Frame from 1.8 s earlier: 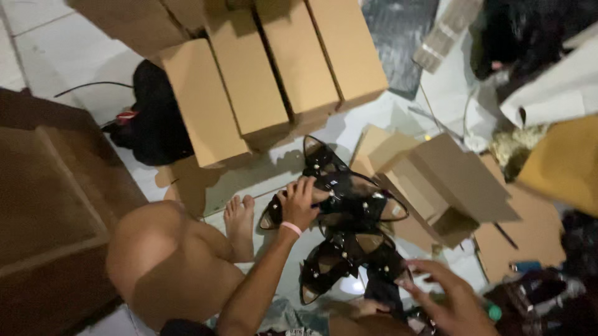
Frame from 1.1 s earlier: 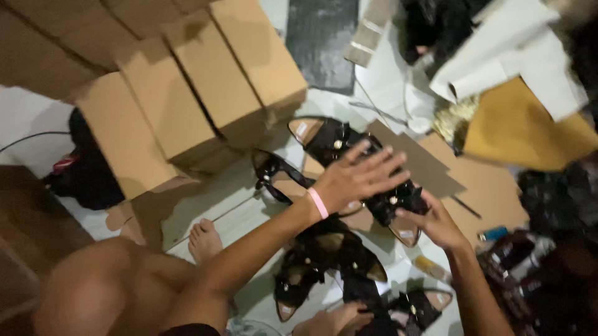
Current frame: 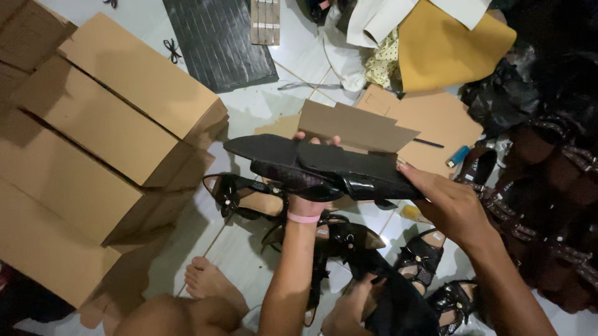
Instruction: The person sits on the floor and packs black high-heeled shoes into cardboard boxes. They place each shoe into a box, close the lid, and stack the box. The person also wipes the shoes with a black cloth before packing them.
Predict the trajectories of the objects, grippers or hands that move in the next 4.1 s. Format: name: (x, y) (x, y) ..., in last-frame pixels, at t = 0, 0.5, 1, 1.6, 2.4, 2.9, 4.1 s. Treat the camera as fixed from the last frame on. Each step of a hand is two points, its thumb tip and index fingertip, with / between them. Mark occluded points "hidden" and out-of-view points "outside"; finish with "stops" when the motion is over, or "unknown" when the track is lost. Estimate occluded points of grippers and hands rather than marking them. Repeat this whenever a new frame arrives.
black pointed sandal with pearl bow: (299, 163) (295, 163) (298, 144) (313, 151) (325, 159) (321, 188) (338, 167)
black pointed sandal with pearl bow: (369, 177) (370, 175) (374, 185) (386, 192) (395, 177) (430, 176) (385, 167)
left hand: (296, 153)/(303, 137) (292, 152)/(303, 139) (324, 202)/(298, 150) (320, 155)/(270, 128) (280, 152)/(290, 139) (285, 196)/(270, 190) (345, 152)/(342, 156)
right hand: (418, 197)/(406, 169) (423, 192)/(411, 166) (411, 176)/(402, 165) (412, 173)/(392, 189) (428, 193)/(424, 157) (472, 185)/(467, 160) (418, 176)/(416, 151)

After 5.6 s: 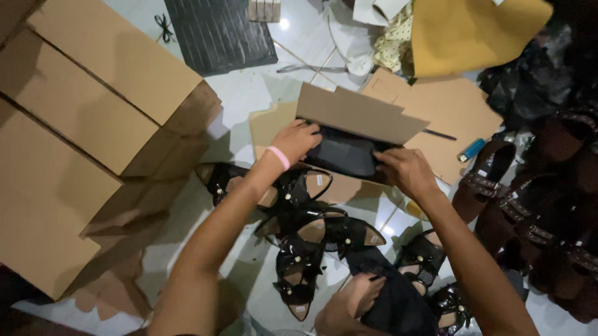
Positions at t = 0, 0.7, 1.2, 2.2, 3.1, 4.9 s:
black pointed sandal with pearl bow: (346, 152) (342, 154) (341, 151) (333, 147) hidden hidden
brown cardboard shoe box: (353, 140) (350, 142) (348, 145) (339, 146) (341, 149) (107, 61)
left hand: (302, 153)/(313, 144) (298, 154)/(305, 153) (305, 164)/(305, 150) (311, 159)/(288, 107) (312, 168)/(325, 161) outside
right hand: (378, 168)/(376, 156) (382, 180)/(379, 154) (376, 175)/(379, 149) (342, 134)/(342, 97) (367, 185)/(353, 160) (328, 160)/(327, 144)

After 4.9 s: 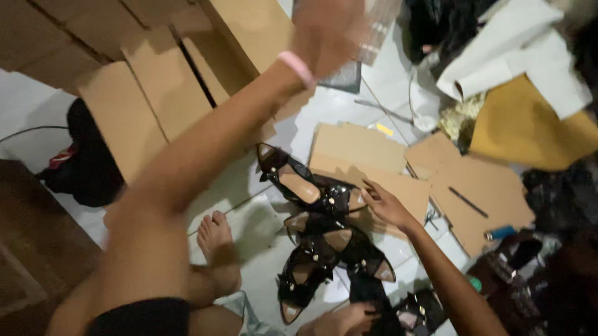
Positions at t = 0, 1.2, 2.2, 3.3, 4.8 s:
black pointed sandal with pearl bow: (288, 177) (288, 177) (288, 177) (288, 177) (257, 185)
black pointed sandal with pearl bow: (335, 200) (335, 200) (335, 200) (335, 200) (270, 202)
brown cardboard shoe box: (257, 37) (267, 29) stops
brown cardboard shoe box: (369, 177) (399, 169) (378, 176) (368, 174) (369, 146)
left hand: (367, 33)/outside (333, 213)/(349, 205) (332, 177)/(335, 176) (345, 171)/(340, 157) (258, 208)/(250, 188)
right hand: (361, 192)/(363, 179) (370, 241)/(372, 223) (422, 202)/(444, 203) (391, 189)/(411, 174) (330, 196)/(344, 159)

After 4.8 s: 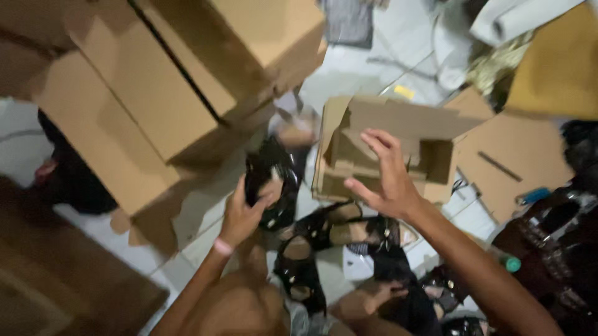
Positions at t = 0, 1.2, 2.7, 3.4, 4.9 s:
black pointed sandal with pearl bow: (266, 177) (336, 121) (323, 116) (322, 90) (377, 153)
black pointed sandal with pearl bow: (283, 191) (401, 164) (408, 173) (396, 154) (455, 178)
left hand: (269, 193)/(258, 172) (346, 194)/(310, 124) (326, 151)/(316, 78) (356, 151)/(314, 76) (349, 152)/(364, 139)
right hand: (347, 179)/(362, 138) (438, 187)/(430, 143) (431, 185)/(444, 157) (404, 168)/(401, 183) (505, 192)/(500, 174)

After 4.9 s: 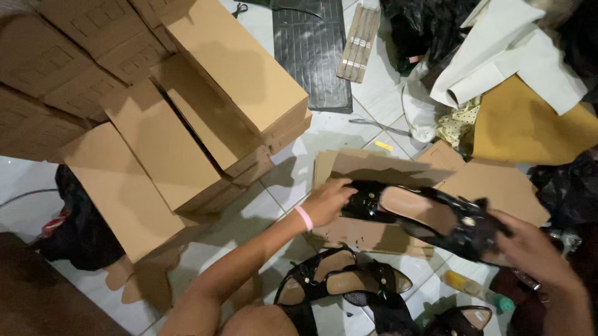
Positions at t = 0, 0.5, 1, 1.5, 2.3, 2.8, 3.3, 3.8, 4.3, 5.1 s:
black pointed sandal with pearl bow: (444, 222) (375, 198) stops
wooden snack skewer: hidden hidden outside outside (399, 70) (405, 165) (379, 107) (385, 115) hidden hidden
left hand: (341, 201)/(354, 188) (286, 196)/(286, 189) (302, 215)/(299, 208) (299, 213)/(297, 207) (277, 218)/(277, 216) (300, 192)/(322, 167) (358, 189)/(370, 188) (368, 245)/(362, 217) (300, 264)/(296, 250) (290, 265)/(292, 251)
right hand: (495, 234)/(487, 218) (446, 180)/(445, 168) outside outside (466, 88)/(465, 89) (505, 142)/(503, 139) (393, 179)/(372, 157) (399, 192)/(386, 176) (397, 214)/(394, 201) (402, 203)/(396, 191)

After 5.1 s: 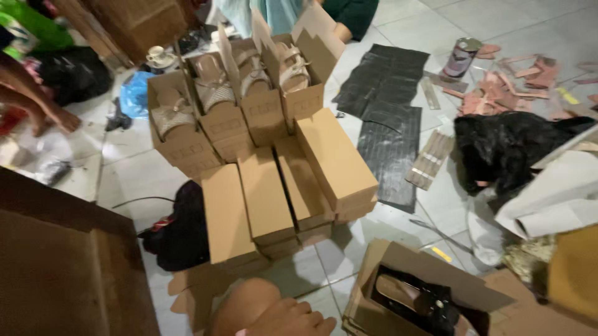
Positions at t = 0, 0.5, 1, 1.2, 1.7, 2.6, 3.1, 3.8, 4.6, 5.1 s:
wooden snack skewer: hidden hidden (504, 304) (428, 275) (321, 241) (277, 258) (187, 260) (175, 251) hidden hidden
left hand: (318, 335)/(324, 323) (305, 331)/(316, 319) outside outside (292, 319)/(288, 304) (298, 287)/(307, 286) (210, 282)/(210, 281) (196, 264)/(185, 279) (379, 295)/(386, 285) (382, 289)/(390, 274)
right hand: (447, 310)/(442, 295) (425, 289)/(422, 281) (509, 332)/(502, 322) (488, 317)/(478, 304) (374, 275)/(364, 250) (312, 286)/(319, 272) (335, 311)/(330, 305) outside outside outside

